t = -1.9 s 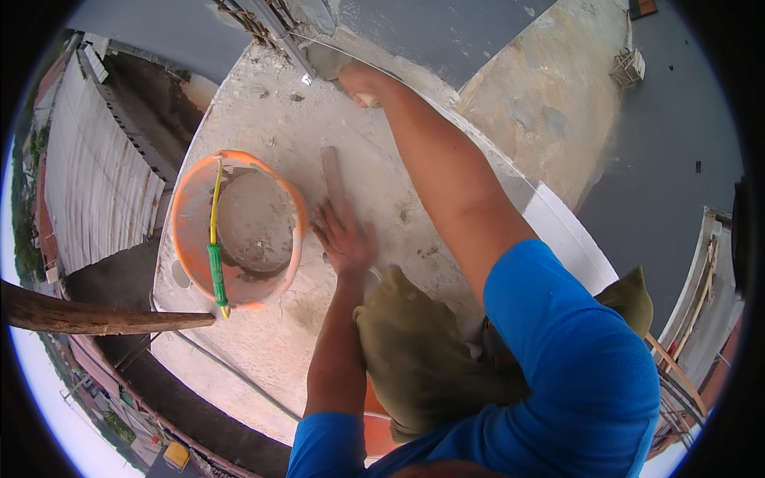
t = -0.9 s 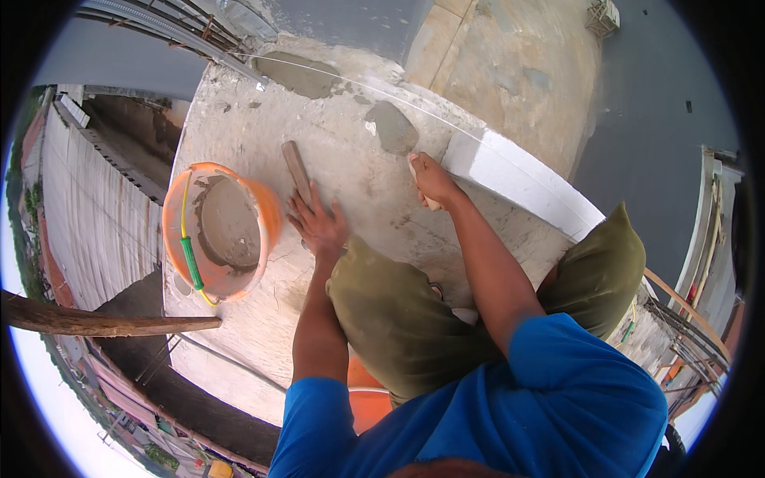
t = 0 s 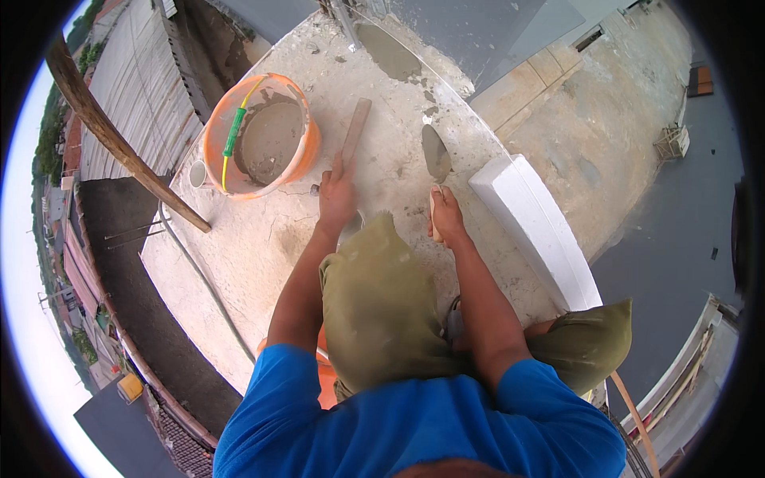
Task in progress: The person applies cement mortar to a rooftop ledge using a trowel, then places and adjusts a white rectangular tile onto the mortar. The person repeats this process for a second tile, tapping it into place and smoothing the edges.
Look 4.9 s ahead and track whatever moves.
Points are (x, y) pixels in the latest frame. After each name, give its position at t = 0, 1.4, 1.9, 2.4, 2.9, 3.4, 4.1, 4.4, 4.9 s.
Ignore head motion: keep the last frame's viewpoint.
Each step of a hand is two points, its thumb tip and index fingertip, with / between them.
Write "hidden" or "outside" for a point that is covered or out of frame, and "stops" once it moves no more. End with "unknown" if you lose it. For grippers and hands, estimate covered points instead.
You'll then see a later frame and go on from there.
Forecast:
wooden-handled mortar trowel: (439, 176) (310, 130) (370, 129) (406, 73) (318, 120) (345, 148) (395, 70) (396, 52) (457, 103)
orange mortar bucket with green handle grip: (262, 137) (266, 130) (260, 135) (269, 133) (279, 134) (282, 137) (263, 146) (271, 145) (276, 141)
left hand: (345, 189)/(352, 160) (227, 177)/(226, 185) (213, 195)/(214, 204) (205, 157)/(226, 158) (221, 145)/(239, 161) (231, 150)/(247, 167) (203, 168)/(222, 164) (202, 163)/(221, 162) (196, 140)/(220, 141)
right hand: (438, 186)/(436, 187) (330, 141)/(335, 150) (398, 149)/(400, 136) (435, 58)/(419, 51) (341, 128)/(347, 120) (355, 150)/(371, 149) (405, 79)/(407, 88) (407, 61)/(416, 47) (453, 128)/(467, 117)

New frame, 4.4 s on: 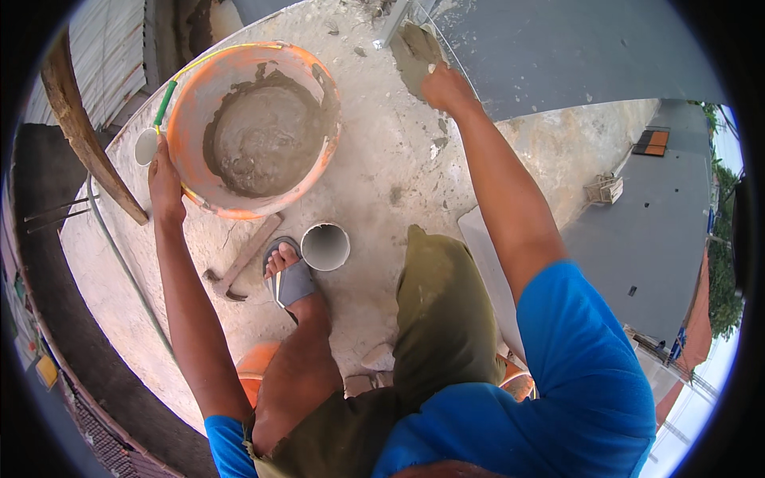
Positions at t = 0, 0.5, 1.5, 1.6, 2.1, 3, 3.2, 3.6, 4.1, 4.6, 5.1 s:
wooden-handled mortar trowel: (424, 68) (469, 143) (357, 162) (412, 146) (491, 167) (355, 130) (353, 161) (470, 133) (482, 144) (468, 123) (368, 119)
orange mortar bucket with green handle grip: (253, 131) (264, 129) (282, 142) (262, 147) (247, 149) (289, 138) (291, 138) (251, 145) (244, 151) (250, 145) (274, 140)
left hand: (158, 134)/(178, 137) (160, 100)/(185, 108) (172, 114)/(197, 128) (155, 135)/(183, 138) (150, 148)/(170, 148) (188, 112)/(207, 124) (184, 115)/(205, 131) (153, 145)/(173, 147) (152, 152)/(170, 152) (154, 147)/(171, 149) (174, 128)/(192, 132)
right hand: (436, 83)/(444, 70) (460, 168)/(472, 159) (404, 162)/(390, 181) (456, 159)/(437, 166) (500, 187)/(502, 176) (371, 156)/(378, 144) (372, 168)/(371, 177) (490, 160)/(484, 152) (497, 173)/(498, 163) (457, 153)/(467, 143) (397, 154)/(400, 133)

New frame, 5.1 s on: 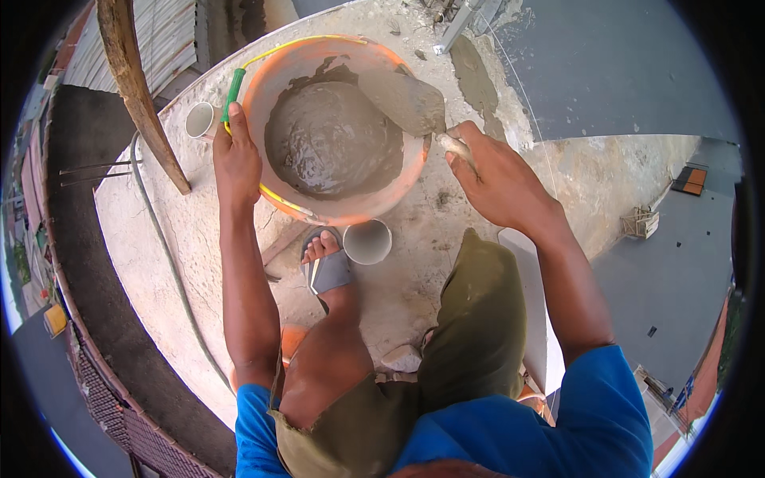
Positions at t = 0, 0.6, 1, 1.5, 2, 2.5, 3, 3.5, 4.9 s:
wooden-handled mortar trowel: (429, 121) (410, 152) (516, 144) (481, 72) (496, 137) (348, 162) (374, 166) (348, 154) (352, 123)
orange mortar bucket with green handle grip: (335, 129) (312, 132) (309, 133) (304, 132) (297, 129) (305, 128) (305, 128) (305, 128) (292, 135)
left hand: (236, 103)/(252, 110) (216, 120)/(238, 130) (213, 129)/(230, 133) (210, 129)/(228, 131) (199, 140)/(220, 134) (225, 186)/(229, 190) (237, 202)/(238, 203) (226, 195)/(236, 195) (260, 271)/(266, 267)
right hand: (456, 158)/(459, 139) (460, 170)/(444, 171) (517, 159)/(524, 148) (498, 82)/(498, 65) (502, 171)/(495, 159) (406, 187)/(402, 182) (425, 201)/(424, 164) (414, 230)/(414, 184) (406, 163)/(391, 135)

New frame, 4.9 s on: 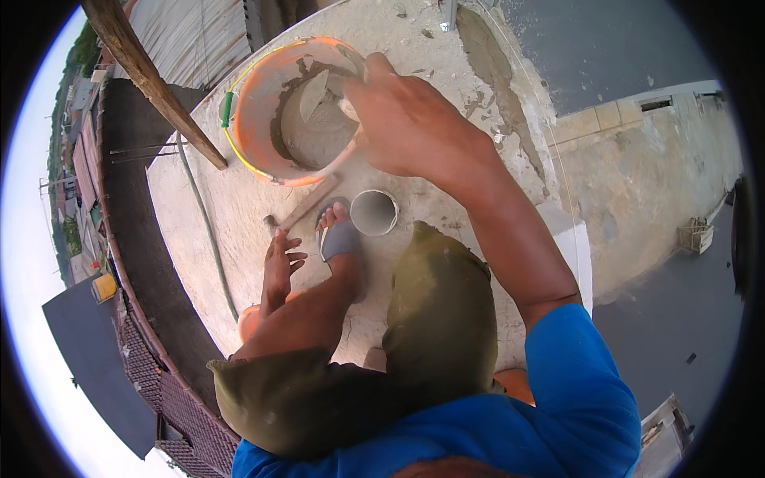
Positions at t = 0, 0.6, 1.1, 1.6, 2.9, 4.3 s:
wooden-handled mortar trowel: (335, 97) (301, 156) (313, 143) stops
white rectangular block: (567, 269) (567, 269) (555, 295) (557, 299) (558, 107) (523, 69)
left hand: (276, 231)/(287, 231) (267, 229)/(274, 226) (334, 128)/(335, 98) (537, 206)/(545, 199) (542, 209)/(546, 206) (526, 78)/(502, 52)
right hand: (374, 128)/(363, 104) (330, 183)/(335, 154) (564, 355)/(586, 331) (569, 353)/(584, 333) (573, 176)/(594, 116) (523, 100)/(542, 57)

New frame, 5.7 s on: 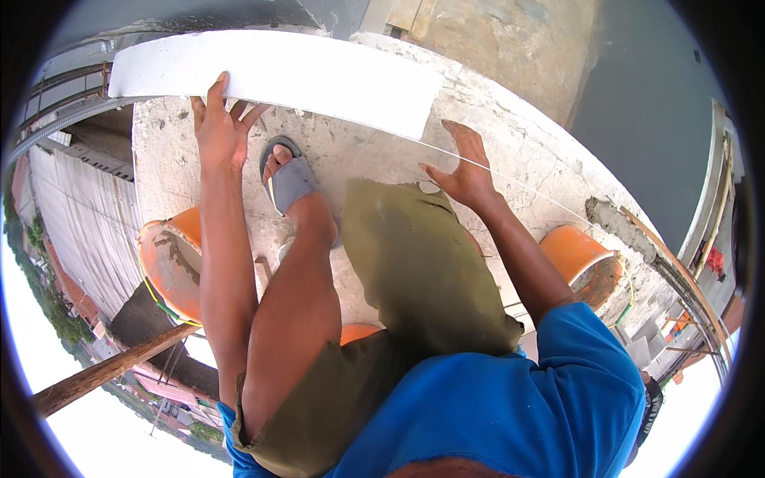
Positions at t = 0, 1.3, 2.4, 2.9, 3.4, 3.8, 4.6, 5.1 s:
left hand: (227, 80)/(207, 89) (220, 78)/(206, 90) (223, 72)/(216, 80) (223, 77)/(197, 95) (222, 78)/(203, 92) (220, 78)/(206, 90) (203, 81)/(192, 85) (206, 81)/(185, 90)
right hand: (427, 165)/(444, 123) (385, 128)/(406, 75) (390, 117)/(403, 78) (388, 118)/(404, 72) (388, 120)/(404, 69) (389, 120)/(403, 73) (396, 117)/(404, 82) (397, 114)/(403, 82)

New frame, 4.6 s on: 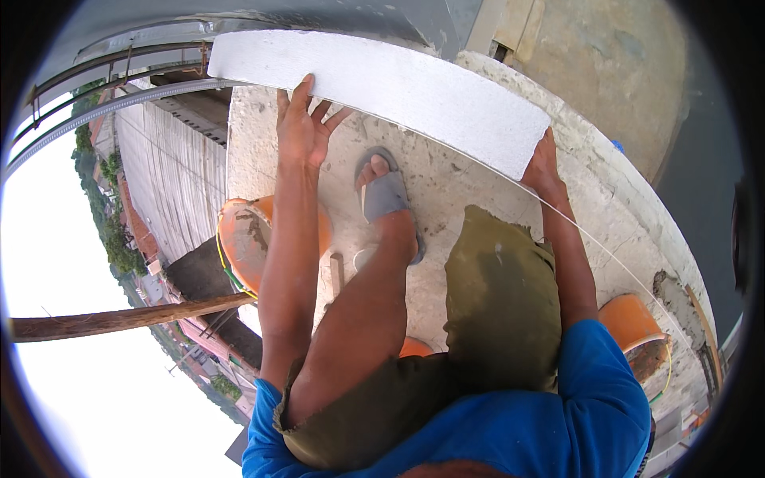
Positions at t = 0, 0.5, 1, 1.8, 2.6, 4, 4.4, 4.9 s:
white rectangular block: (388, 86) (388, 84) (399, 85) (432, 85) (432, 85) (421, 56) (422, 58) (411, 65)
wooden-handled claw hammer: (337, 275) (337, 275) (337, 275) (333, 283) outside (203, 85) (193, 102) (197, 92)
left hand: (310, 79)/(299, 78) (314, 80)/(290, 81) (301, 106)/(293, 108) (351, 275)/(335, 264) (352, 380)/(313, 417) (298, 50)/(286, 66) (296, 55)/(285, 70) (283, 61)/(280, 77)
right hand: (497, 150)/(509, 116) (498, 148)/(508, 117) (502, 148)/(511, 120) (488, 255)/(480, 241) (269, 278)/(267, 307) (245, 47)/(222, 36) (230, 54)/(199, 60) (242, 51)/(204, 55)

